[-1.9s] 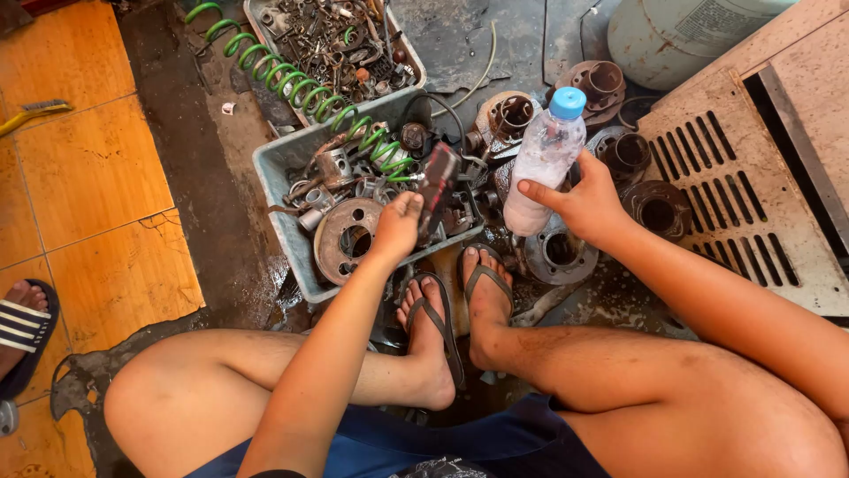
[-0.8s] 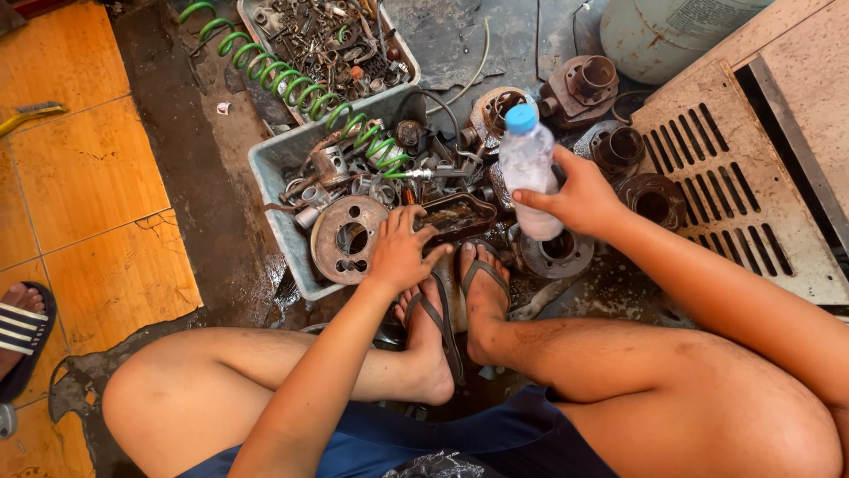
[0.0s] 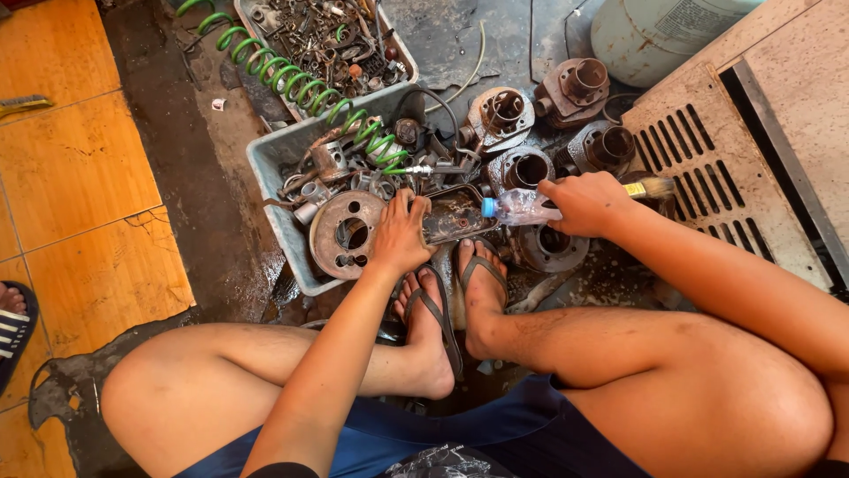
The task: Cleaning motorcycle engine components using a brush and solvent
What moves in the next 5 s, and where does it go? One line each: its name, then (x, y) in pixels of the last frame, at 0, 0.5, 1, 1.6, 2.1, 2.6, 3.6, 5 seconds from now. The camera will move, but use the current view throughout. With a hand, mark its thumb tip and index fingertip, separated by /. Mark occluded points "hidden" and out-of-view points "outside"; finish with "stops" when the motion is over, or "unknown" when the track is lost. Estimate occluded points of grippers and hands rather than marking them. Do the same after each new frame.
clear plastic bottle with blue cap: (536, 208) (531, 217) (528, 218) (527, 219) (527, 220) (524, 220) (503, 219) (506, 223)
paintbrush with black handle and gold ferrule: (634, 190) (623, 189) (618, 188) (615, 190) (613, 195) (612, 196) (593, 189) (593, 190)
right hand: (552, 225)/(547, 191) (545, 231)/(543, 198) (540, 232)/(540, 201) (534, 233)/(542, 205) (532, 232)/(541, 210) (533, 228)/(542, 219) (525, 217)/(521, 217) (518, 231)/(509, 203)

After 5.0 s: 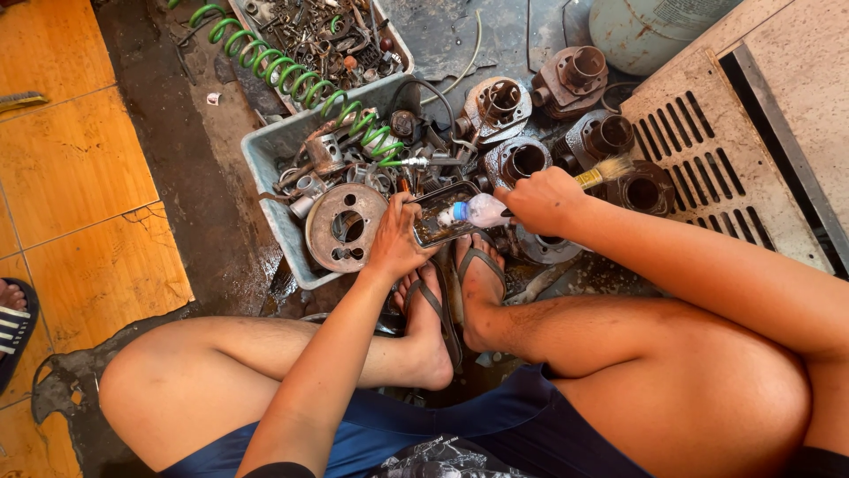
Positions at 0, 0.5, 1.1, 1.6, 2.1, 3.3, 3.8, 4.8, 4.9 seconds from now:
dark oblong metal engine cover: (444, 215) (446, 217) (447, 217) (446, 217) (471, 212) (511, 184) (601, 163) (571, 188) (568, 188)
clear plastic bottle with blue cap: (501, 212) (501, 218) (494, 210) (509, 208) (675, 193) hidden (619, 312) stops
paintbrush with black handle and gold ferrule: (589, 178) (586, 187) (580, 181) (599, 187) (748, 266) hidden (813, 323) (660, 134) (657, 135)
left hand: (438, 244)/(416, 219) (438, 244)/(417, 219) (439, 247)/(419, 222) (438, 244)/(414, 222) (459, 241)/(431, 211) (495, 230)/(450, 178) (572, 215)/(538, 136) (618, 115)/(617, 137) (607, 119)/(613, 138)
right hand: (514, 220)/(505, 193) (504, 226)/(514, 211) (517, 214)/(520, 213) (516, 215)/(520, 205) (674, 205)/(684, 197) (726, 352)/(725, 323) (779, 274)/(768, 256) (627, 112)/(608, 113) (623, 112)/(604, 114)

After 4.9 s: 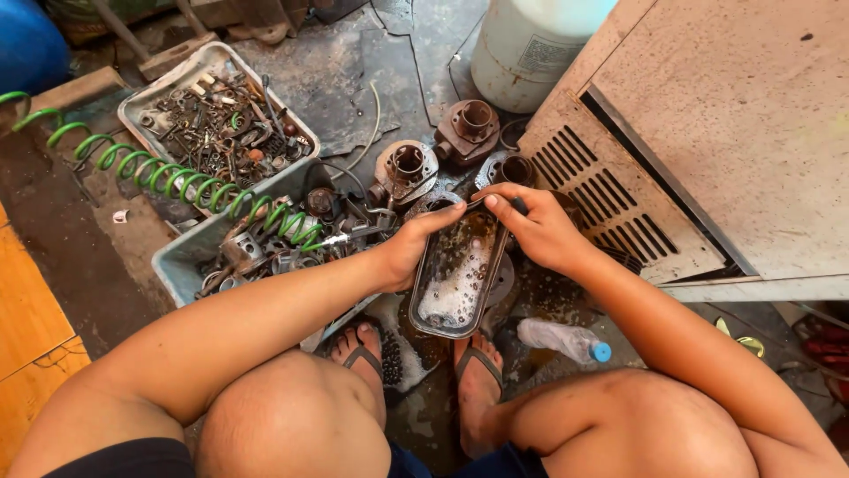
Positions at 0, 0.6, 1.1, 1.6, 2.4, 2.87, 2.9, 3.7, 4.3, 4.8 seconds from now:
dark oblong metal engine cover: (459, 267) (420, 245) (412, 249) (404, 255) (413, 251) (414, 252) (414, 251) (402, 239) (414, 244) (410, 246)
paintbrush with black handle and gold ferrule: (521, 207) (522, 171) (469, 256) (436, 260) (434, 253) (431, 266) (433, 256) (437, 233) (424, 287) (425, 287)
left hand: (472, 206)/(487, 215) (407, 198)/(441, 201) (394, 197)/(437, 212) (385, 202)/(426, 206) (388, 189)/(420, 197) (390, 192)/(428, 204) (390, 195)/(425, 206) (374, 187)/(420, 195) (387, 191)/(397, 187) (384, 183)/(385, 187)
right hand: (488, 193)/(474, 195) (484, 154)/(470, 165) (464, 257)/(457, 245) (428, 268)/(433, 266) (424, 255)/(436, 267) (420, 265)/(423, 268) (420, 258)/(422, 263) (429, 246)/(430, 243) (411, 285)/(417, 295) (412, 292)/(426, 295)

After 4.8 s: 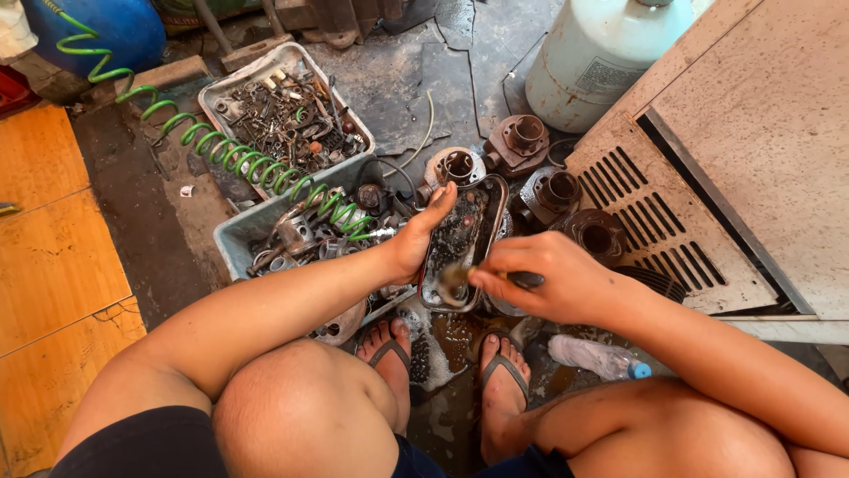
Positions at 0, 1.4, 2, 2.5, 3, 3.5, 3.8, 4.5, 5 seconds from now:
paintbrush with black handle and gold ferrule: (488, 275) (503, 240) (505, 237) (490, 265) (508, 229) (497, 282) (497, 234) (507, 214) (493, 238)
left hand: (450, 176)/(442, 183) (476, 199)/(460, 201) (481, 198)/(462, 196) (447, 189)/(455, 197) (447, 187)/(486, 207) (446, 180)/(482, 192) (437, 186)/(470, 200) (467, 183)/(468, 194) (468, 190)/(451, 186)
right hand: (475, 278)/(486, 283) (493, 249)/(502, 252) (493, 250)/(503, 253) (483, 263)/(486, 277) (496, 232)/(500, 237) (483, 285)/(472, 291) (488, 250)/(489, 243) (497, 228)/(500, 218) (482, 252)/(493, 256)

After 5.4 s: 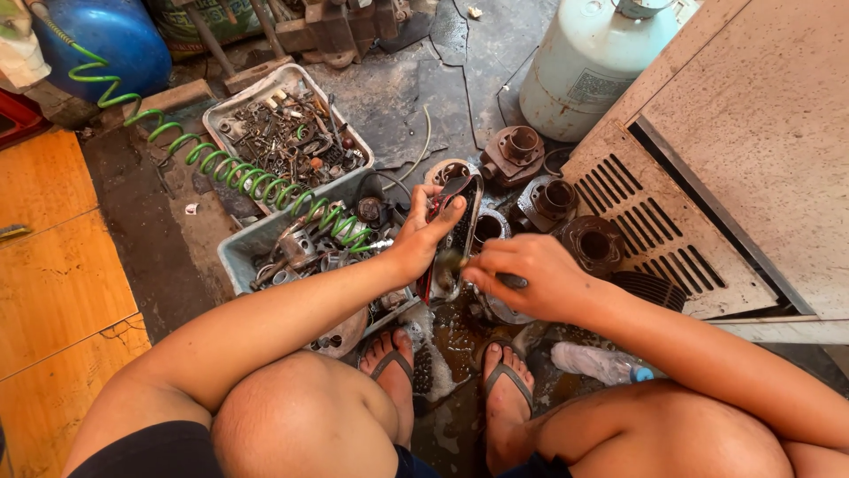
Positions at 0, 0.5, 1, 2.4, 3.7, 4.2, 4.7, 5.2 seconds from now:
dark oblong metal engine cover: (451, 240) (451, 243) (455, 247) (449, 248) (454, 250) (453, 245) (458, 213) (465, 168)
paintbrush with black handle and gold ferrule: (479, 271) (485, 246) (499, 229) (485, 272) (500, 246) (493, 270) (512, 257) (524, 236)
left hand: (460, 199)/(444, 195) (457, 196)/(452, 202) (461, 196)/(459, 204) (469, 204)/(445, 202) (469, 205)/(453, 204) (481, 211)/(450, 199) (482, 240)/(456, 188) (465, 182)/(447, 132)
right hand: (467, 273)/(479, 282) (477, 248)/(484, 260) (490, 237)/(488, 234) (473, 281)/(480, 287) (490, 255)/(496, 259) (482, 272)/(489, 279) (499, 262)/(494, 259) (511, 245)/(506, 238)

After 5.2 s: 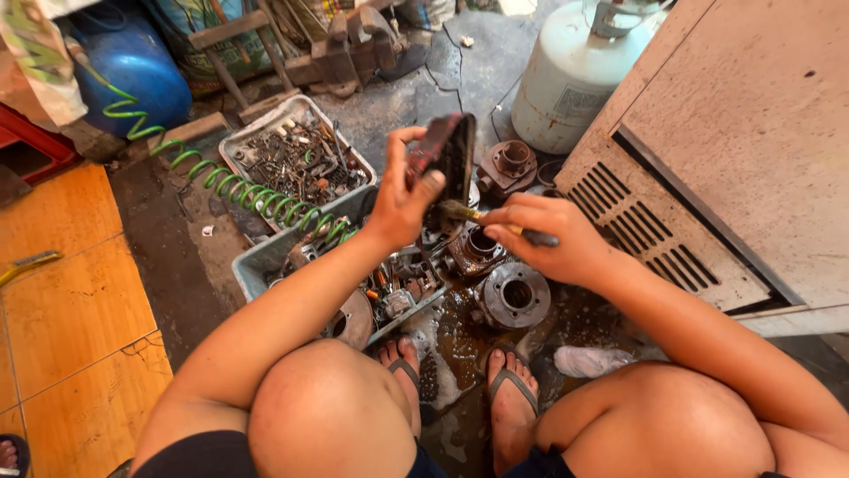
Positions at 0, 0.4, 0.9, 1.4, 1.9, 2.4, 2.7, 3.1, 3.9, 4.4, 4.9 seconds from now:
dark oblong metal engine cover: (444, 169) (461, 245) (463, 251) (455, 254) (440, 255) (445, 256) (452, 252) (446, 259) (441, 271) stops
paintbrush with black handle and gold ferrule: (496, 223) (488, 212) (492, 257) (470, 266) (450, 266) (449, 279) (447, 305) (457, 284) (449, 301) (469, 270) (467, 262)
left hand: (444, 180)/(428, 140) (447, 191)/(453, 181) (445, 199)/(458, 203) (434, 201)/(448, 213) (429, 204)/(446, 210) (442, 205)/(456, 205) (446, 204)/(455, 203) (449, 209)/(456, 206) (452, 217)/(457, 214) (449, 221)/(458, 220) (428, 230)/(435, 222)
right hand: (485, 231)/(481, 225) (477, 221)/(478, 216) (481, 267)/(472, 261) (456, 279)/(456, 273) (433, 271)/(437, 267) (428, 296)/(434, 282) (429, 304)/(438, 303) (442, 294)/(455, 287) (426, 314)/(441, 312) (452, 264)/(473, 259) (450, 269)/(459, 262)

